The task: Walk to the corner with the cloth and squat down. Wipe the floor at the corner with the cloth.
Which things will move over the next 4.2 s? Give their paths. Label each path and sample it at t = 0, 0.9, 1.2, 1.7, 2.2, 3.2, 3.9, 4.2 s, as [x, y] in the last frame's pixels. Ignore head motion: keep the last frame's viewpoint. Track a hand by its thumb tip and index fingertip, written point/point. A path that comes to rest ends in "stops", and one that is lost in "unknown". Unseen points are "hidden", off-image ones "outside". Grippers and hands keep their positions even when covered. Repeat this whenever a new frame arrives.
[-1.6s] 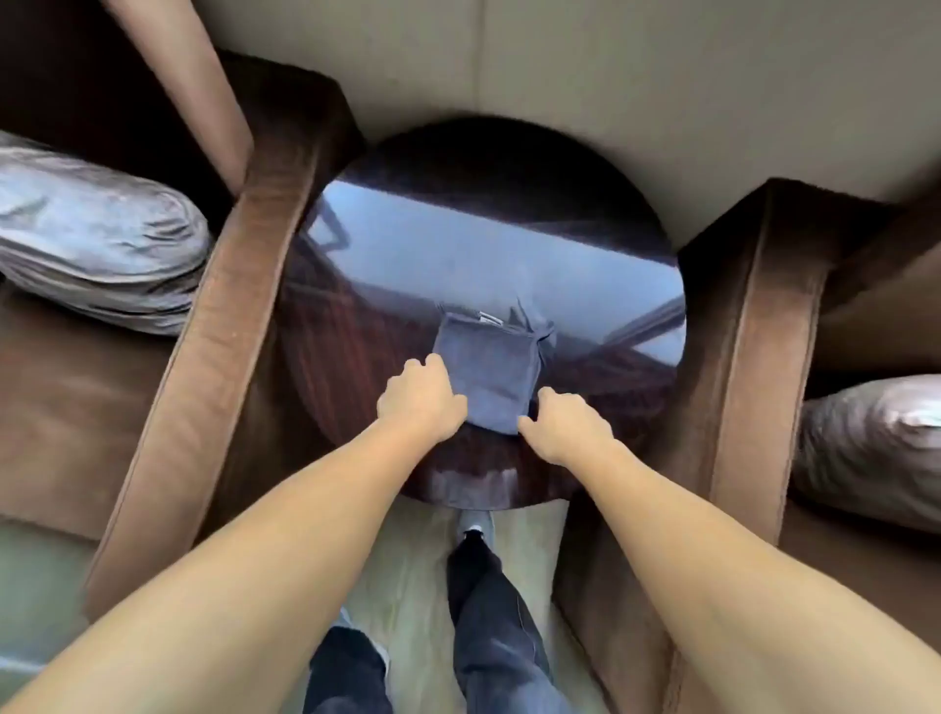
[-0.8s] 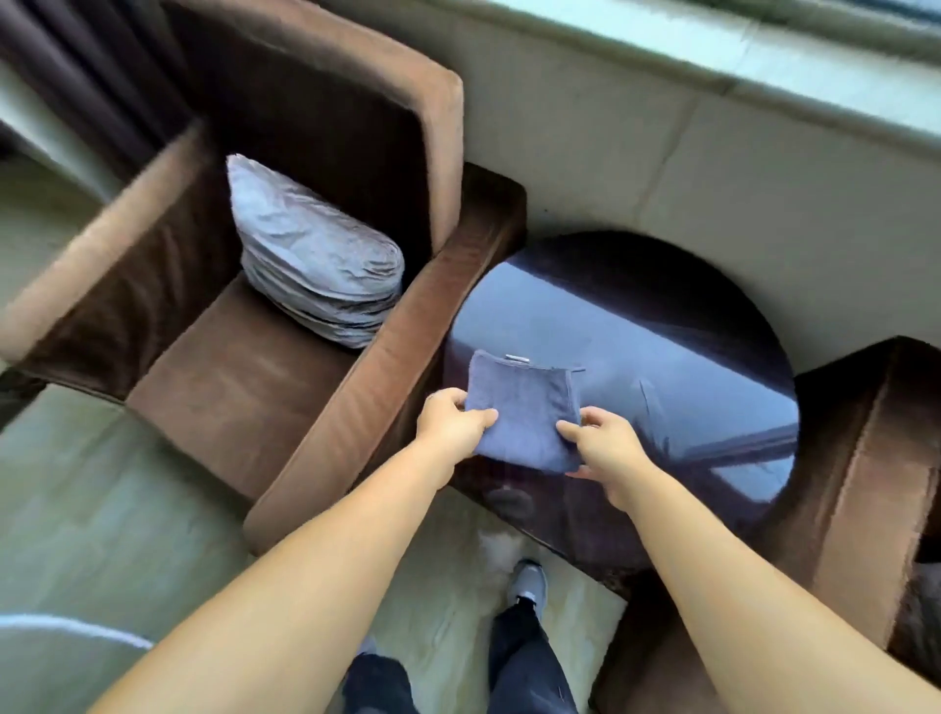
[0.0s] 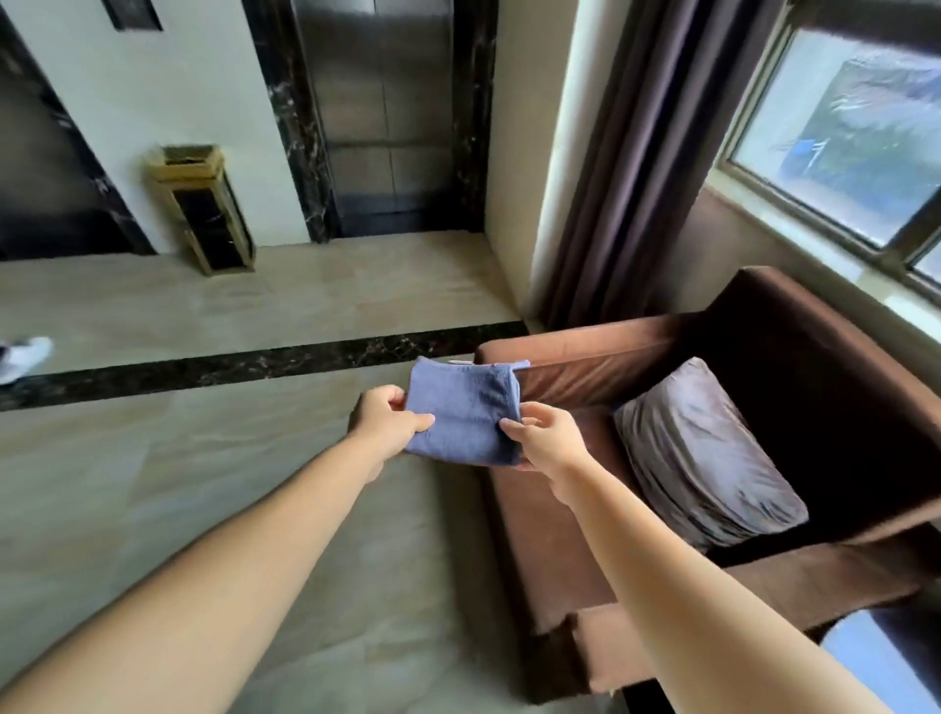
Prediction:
folded dark blue cloth: [463, 412] [395, 256] [401, 218] [424, 175] [455, 190] [507, 320] [519, 328] [522, 328]
left hand: [431, 421]/[415, 414] [378, 264]/[366, 258] [387, 220]/[378, 215] [412, 175]/[406, 171] [446, 191]/[442, 188] [488, 319]/[488, 311] stops
right hand: [502, 424]/[498, 421] [419, 261]/[416, 257] [422, 223]/[423, 226] [440, 181]/[437, 180] [466, 194]/[466, 194] [490, 317]/[499, 314] [505, 324]/[516, 322] [513, 327]/[519, 322]

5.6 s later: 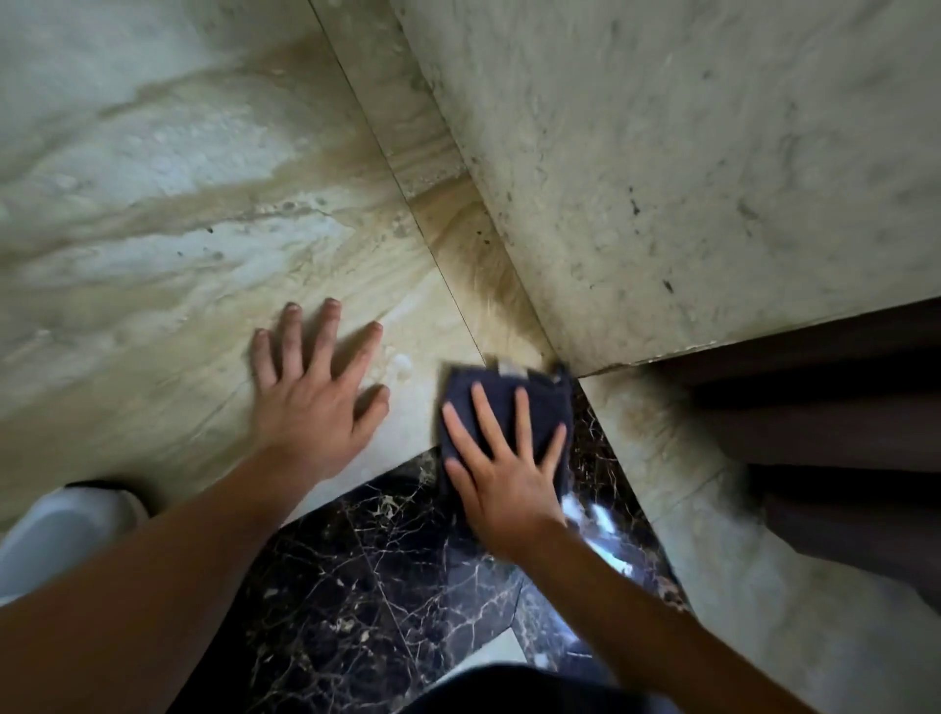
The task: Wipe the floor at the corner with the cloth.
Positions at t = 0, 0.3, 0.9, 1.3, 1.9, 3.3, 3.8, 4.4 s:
folded dark blue cloth: [506, 439] [466, 367] [414, 301] [387, 142] [376, 115] outside outside outside
left hand: [384, 388]/[368, 326] [283, 324]/[293, 244] [258, 153]/[239, 60] [245, 75]/[213, 15] [245, 75]/[216, 21] outside outside outside
right hand: [450, 458]/[449, 404] [407, 392]/[406, 338] [382, 352]/[359, 289] [353, 199]/[332, 119] [327, 150]/[350, 117] [231, 11]/outside outside outside

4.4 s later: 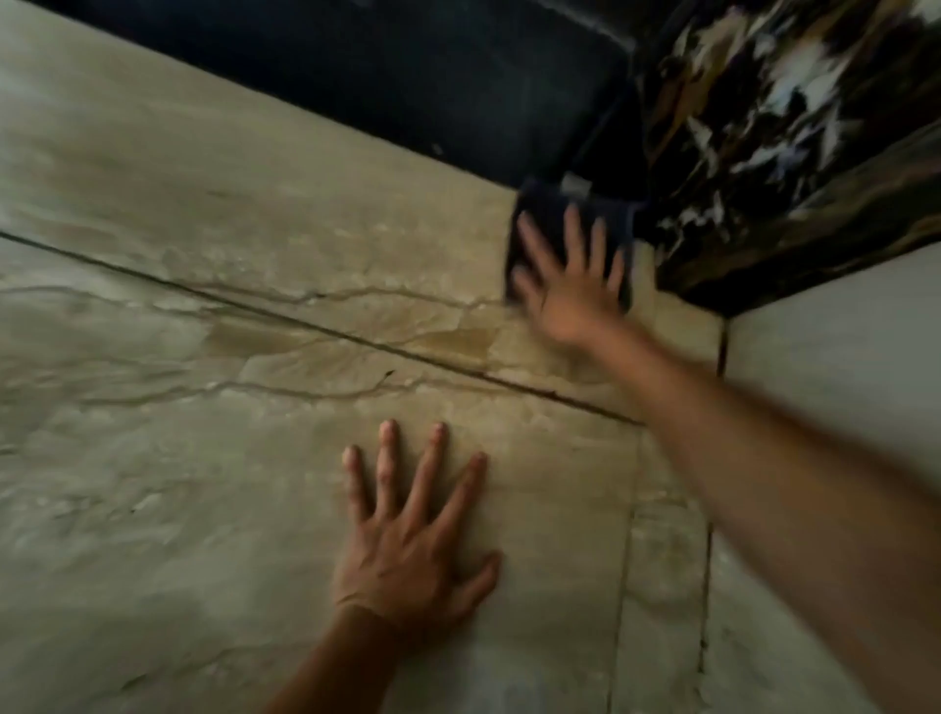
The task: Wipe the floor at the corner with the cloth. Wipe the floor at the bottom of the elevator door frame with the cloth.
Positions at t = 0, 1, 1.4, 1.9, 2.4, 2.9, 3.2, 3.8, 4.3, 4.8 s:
folded dark blue cloth: [570, 247] [559, 306] [569, 273] [572, 185] [585, 96] [520, 346] [434, 694] hidden hidden hidden
left hand: [497, 561]/[475, 456] [470, 346]/[434, 280] [454, 240]/[408, 179] [454, 243]/[409, 175] [450, 239]/[405, 176] [424, 271]/[397, 196] [246, 519]/[233, 468] unknown
right hand: [519, 270]/[529, 221] [494, 330]/[508, 274] [513, 296]/[528, 242] [523, 221]/[530, 169] [525, 115]/[544, 83] [482, 362]/[482, 319] [423, 662]/[406, 633] unknown

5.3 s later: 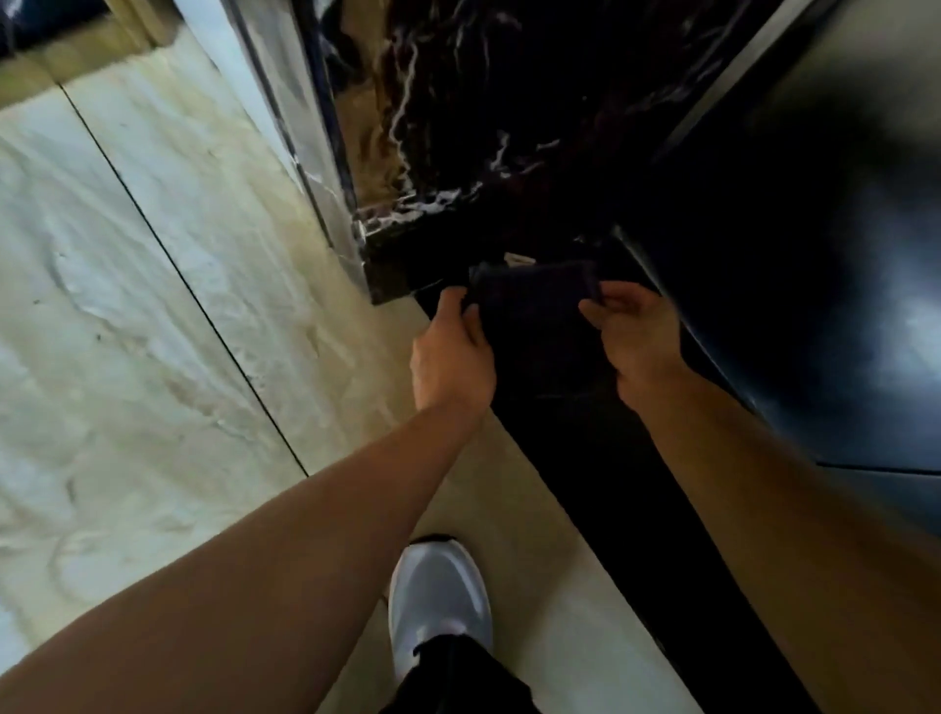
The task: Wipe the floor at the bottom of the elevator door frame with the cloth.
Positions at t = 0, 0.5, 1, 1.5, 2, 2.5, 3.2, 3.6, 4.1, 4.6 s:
folded dark blue cloth: [538, 327] [513, 318] [557, 286] [533, 348] [343, 390] [246, 252] [231, 242] [234, 247] [214, 247] [282, 428]
left hand: [466, 306]/[467, 295] [351, 372]/[333, 345] [342, 357]/[300, 321] [321, 388]/[281, 343] [190, 336]/[133, 299] [162, 318]/[106, 293] [178, 328]/[132, 310] [163, 326]/[119, 305] [157, 322]/[112, 300] [276, 469]/[241, 459]
right hand: [576, 306]/[584, 292] [494, 312]/[533, 275] [540, 313]/[528, 274] [518, 365]/[512, 321] [313, 440]/[298, 396] [212, 284]/[204, 235] [188, 265]/[184, 222] [199, 279]/[192, 235] [181, 280]/[169, 236] [319, 434]/[288, 427]

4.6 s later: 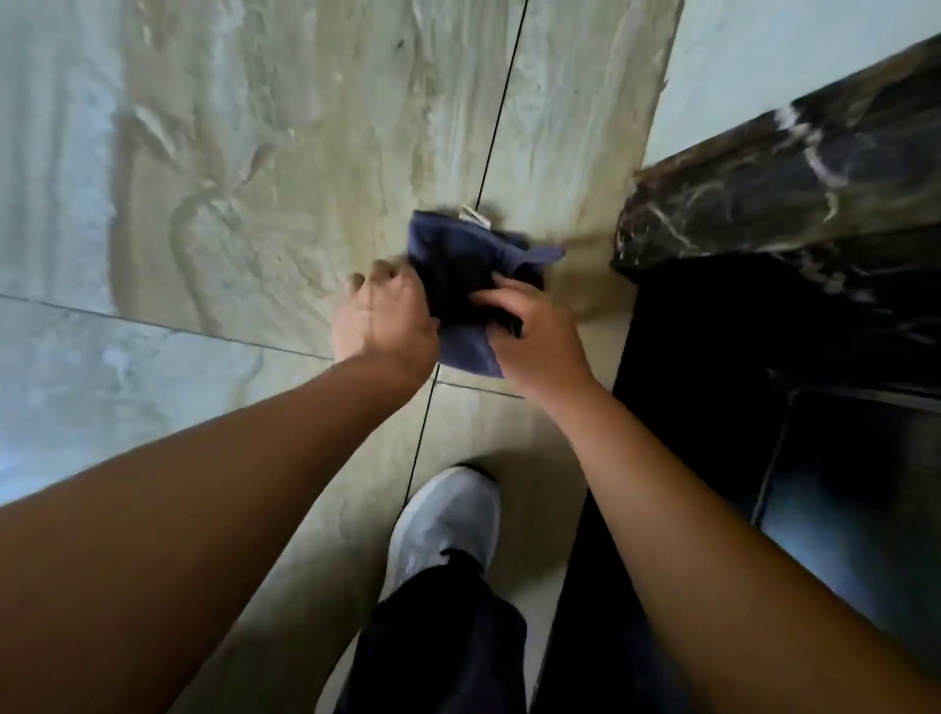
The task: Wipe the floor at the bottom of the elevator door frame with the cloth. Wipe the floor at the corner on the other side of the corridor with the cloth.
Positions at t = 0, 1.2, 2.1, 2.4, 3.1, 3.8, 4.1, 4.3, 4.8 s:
folded dark blue cloth: [470, 290] hidden hidden hidden outside outside outside outside outside

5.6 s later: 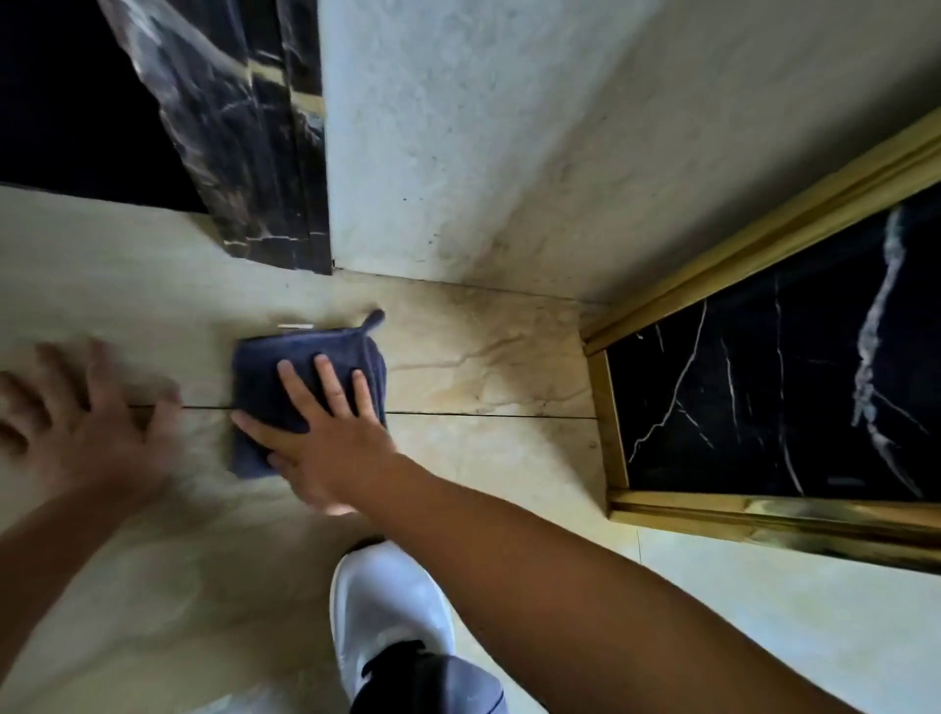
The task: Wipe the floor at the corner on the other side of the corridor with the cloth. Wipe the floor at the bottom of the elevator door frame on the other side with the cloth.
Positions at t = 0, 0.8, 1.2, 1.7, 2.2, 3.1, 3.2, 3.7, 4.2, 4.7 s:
folded dark blue cloth: [309, 400] [151, 336] [66, 64] [110, 191] [81, 205] [141, 388] [154, 400] [135, 497] hidden hidden
left hand: [175, 394]/[98, 347] [27, 304]/outside [17, 281]/outside outside [7, 275]/outside outside outside [89, 538]/[96, 527] unknown
right hand: [276, 457]/[249, 412] [108, 398]/[71, 356] [17, 93]/[17, 44] [58, 246]/[47, 192] [45, 271]/[18, 211] [112, 450]/[95, 410] [175, 369]/[190, 314] [155, 469]/[153, 474] unknown

